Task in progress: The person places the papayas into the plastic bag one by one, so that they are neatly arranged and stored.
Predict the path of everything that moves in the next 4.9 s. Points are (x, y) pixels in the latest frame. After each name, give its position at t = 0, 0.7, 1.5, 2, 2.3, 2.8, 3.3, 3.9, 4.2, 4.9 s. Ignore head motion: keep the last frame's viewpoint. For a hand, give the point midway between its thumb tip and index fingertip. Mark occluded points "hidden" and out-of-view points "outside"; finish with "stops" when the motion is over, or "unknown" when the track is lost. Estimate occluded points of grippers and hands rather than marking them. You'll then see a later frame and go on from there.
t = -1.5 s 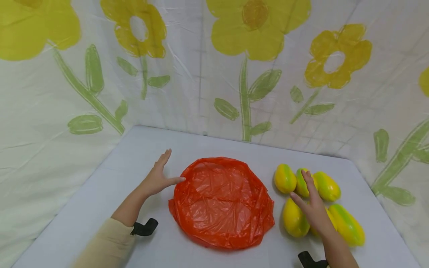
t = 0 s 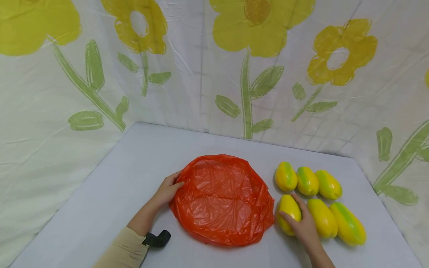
yellow-green papaya: (290, 214) (291, 211) (264, 178) (232, 167) (215, 169) (205, 173) (201, 176) stops
right hand: (284, 200) (290, 196) (264, 166) (230, 156) (213, 157) (201, 162) stops

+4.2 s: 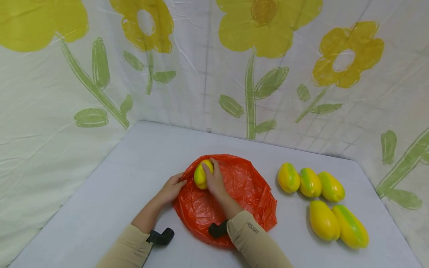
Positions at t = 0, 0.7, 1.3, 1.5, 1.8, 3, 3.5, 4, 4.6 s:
yellow-green papaya: (289, 178) (289, 178) (289, 178) (289, 178) (289, 178) (289, 178) (289, 178) (285, 176) (280, 173)
right hand: (204, 160) (202, 162) (210, 160) (220, 157) (239, 151) (291, 156) (286, 162) (283, 164) (277, 167)

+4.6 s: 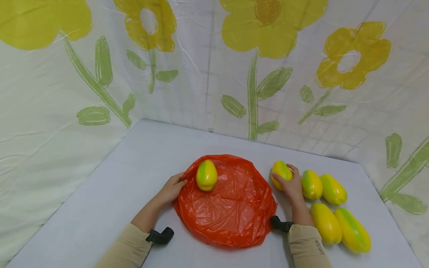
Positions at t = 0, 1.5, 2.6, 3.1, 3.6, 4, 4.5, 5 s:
yellow-green papaya: (282, 175) (255, 157) (223, 168) (222, 172) stops
right hand: (279, 168) (254, 150) (220, 160) (219, 164) (222, 161) (226, 160) (250, 161) (290, 172)

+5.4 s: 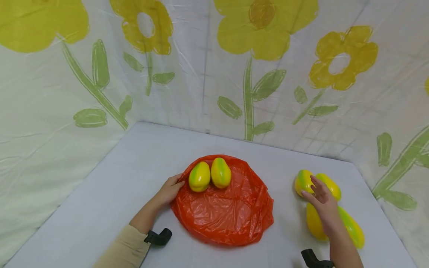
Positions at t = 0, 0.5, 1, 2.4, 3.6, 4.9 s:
yellow papaya: (318, 222) (318, 222) (318, 222) (313, 220) (324, 206) (268, 167)
right hand: (305, 183) (322, 198) (322, 206) (307, 209) (319, 195) (264, 158)

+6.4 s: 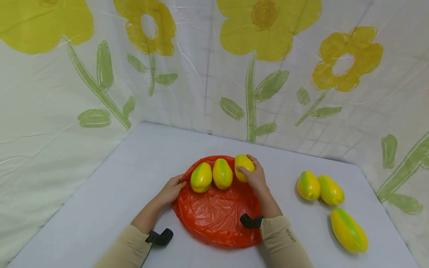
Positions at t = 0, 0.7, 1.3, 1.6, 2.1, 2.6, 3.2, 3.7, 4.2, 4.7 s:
right hand: (240, 161) (237, 166) (239, 160) (246, 158) (267, 158) (290, 161) (314, 163) (311, 165) (306, 169) (301, 172)

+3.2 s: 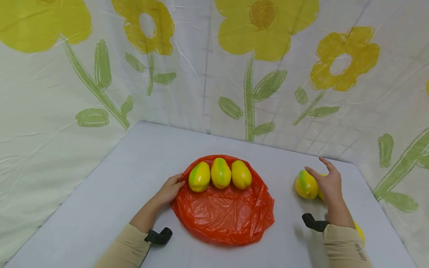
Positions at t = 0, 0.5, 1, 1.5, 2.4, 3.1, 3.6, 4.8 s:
yellow-green papaya: (306, 184) (306, 184) (306, 184) (303, 183) (298, 182) (298, 181) (299, 179) (306, 166)
right hand: (312, 162) (309, 164) (304, 168) (299, 171) (293, 175) (294, 173) (295, 171) (302, 157)

